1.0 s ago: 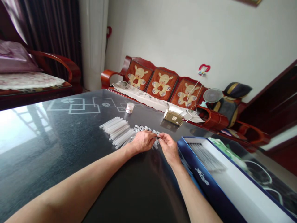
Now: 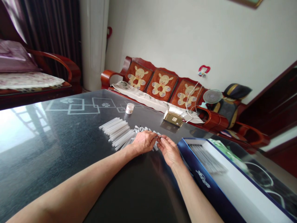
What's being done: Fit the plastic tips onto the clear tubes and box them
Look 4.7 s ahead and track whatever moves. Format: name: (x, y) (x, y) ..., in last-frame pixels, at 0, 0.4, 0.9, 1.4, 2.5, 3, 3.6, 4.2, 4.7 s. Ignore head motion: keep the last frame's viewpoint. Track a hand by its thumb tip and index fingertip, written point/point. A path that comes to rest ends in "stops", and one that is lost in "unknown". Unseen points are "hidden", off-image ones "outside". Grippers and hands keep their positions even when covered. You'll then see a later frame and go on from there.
clear plastic pen tube: (156, 136) (156, 137) (156, 137) (157, 137) (158, 136) (159, 139) (158, 139) (159, 127) (144, 122)
left hand: (155, 138)/(156, 138) (155, 140)/(157, 139) (156, 138)/(157, 139) (155, 139)/(156, 138) (157, 138)/(159, 138) (158, 140)/(156, 144) (158, 141)/(155, 144) (157, 130)/(155, 129) (148, 126)/(149, 125)
right hand: (162, 138)/(163, 137) (159, 139)/(160, 137) (160, 138)/(161, 136) (161, 139)/(160, 137) (162, 138)/(161, 138) (164, 140)/(161, 141) (162, 138)/(160, 145) (168, 133)/(163, 139) (153, 143)/(151, 142)

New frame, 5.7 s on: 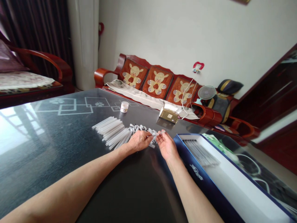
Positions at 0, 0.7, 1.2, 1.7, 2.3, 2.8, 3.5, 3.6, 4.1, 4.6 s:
clear plastic pen tube: (154, 135) (153, 136) (153, 136) (153, 136) (151, 134) (161, 133) (195, 154) (193, 153) hidden hidden
left hand: (152, 137)/(150, 143) (152, 136)/(150, 143) (152, 137)/(150, 143) (152, 137)/(149, 143) (151, 137)/(148, 137) (152, 135)/(155, 127) (128, 123)/(129, 123) (127, 124)/(128, 124) (128, 134)/(128, 131) (132, 120)/(135, 117)
right hand: (163, 131)/(163, 131) (160, 133)/(162, 132) (159, 133)/(161, 131) (160, 133)/(160, 132) (155, 137)/(154, 135) (170, 137)/(168, 138) (190, 154)/(191, 160) (191, 153)/(192, 159) (156, 144)/(154, 143) (146, 143)/(143, 140)

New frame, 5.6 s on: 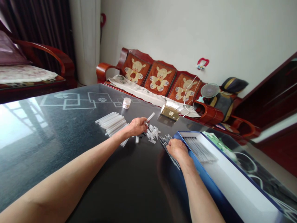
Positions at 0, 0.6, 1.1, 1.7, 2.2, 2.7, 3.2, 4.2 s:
clear plastic pen tube: (149, 120) (152, 130) (154, 131) (155, 133) (152, 132) (150, 126) (142, 118) (154, 133)
thin pen refill: hidden (168, 132) (162, 131) (162, 132) (166, 131) (157, 128) hidden hidden
left hand: (145, 127)/(149, 124) (151, 133)/(156, 132) (155, 133)/(158, 131) (156, 135)/(160, 133) (154, 136)/(158, 133) (152, 128)/(154, 123) (145, 119)/(147, 115) (153, 136)/(157, 133)
right hand: (170, 146)/(168, 148) (169, 133)/(168, 131) (171, 126)/(168, 127) (162, 130)/(161, 131) (172, 127)/(172, 126) (162, 131)/(160, 128) (146, 137)/(143, 134) (160, 135)/(159, 132)

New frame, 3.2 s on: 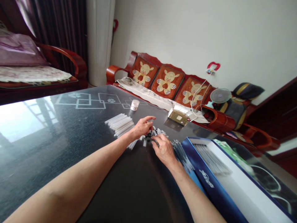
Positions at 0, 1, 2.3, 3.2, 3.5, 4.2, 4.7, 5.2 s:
clear plastic pen tube: (150, 121) (162, 137) (166, 141) stops
left hand: (154, 122)/(156, 118) (161, 140)/(165, 138) (165, 141)/(163, 143) (165, 143)/(164, 146) stops
right hand: (154, 141)/(151, 138) (169, 140)/(167, 137) (171, 142)/(167, 144) (172, 141)/(167, 149) (170, 143)/(167, 144) (170, 142)/(167, 148) stops

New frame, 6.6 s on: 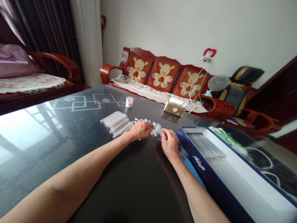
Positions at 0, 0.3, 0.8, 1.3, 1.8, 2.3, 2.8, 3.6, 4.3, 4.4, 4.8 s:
clear plastic pen tube: (153, 127) (154, 129) (156, 131) (158, 133) (157, 132) (195, 131) (199, 147) hidden hidden hidden hidden
left hand: (153, 128)/(154, 129) (153, 132)/(156, 130) (152, 133)/(152, 138) (154, 134)/(153, 137) (153, 134)/(160, 129) (138, 112)/(142, 109) (134, 118)/(135, 118) (133, 128)/(132, 129) (134, 133)/(134, 133) unknown
right hand: (164, 134)/(161, 131) (164, 134)/(160, 131) (163, 131)/(162, 129) (163, 130)/(163, 131) (158, 137)/(156, 136) (202, 138)/(200, 139) (194, 146)/(195, 152) (157, 141)/(154, 140) stops

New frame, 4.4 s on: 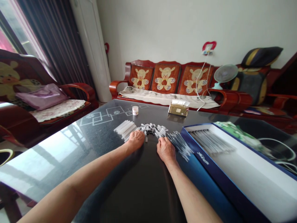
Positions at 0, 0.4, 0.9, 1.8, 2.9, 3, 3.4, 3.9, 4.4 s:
clear plastic pen tube: hidden (133, 135) (145, 134) hidden hidden hidden hidden (161, 136) (163, 137)
right hand: (160, 142)/(158, 141) (160, 141)/(158, 142) (160, 142)/(158, 142) (163, 140)/(161, 139) (173, 137)/(172, 136) (175, 136)/(172, 133) (173, 136)/(171, 132) (170, 134)/(171, 134) (167, 136)/(168, 137)

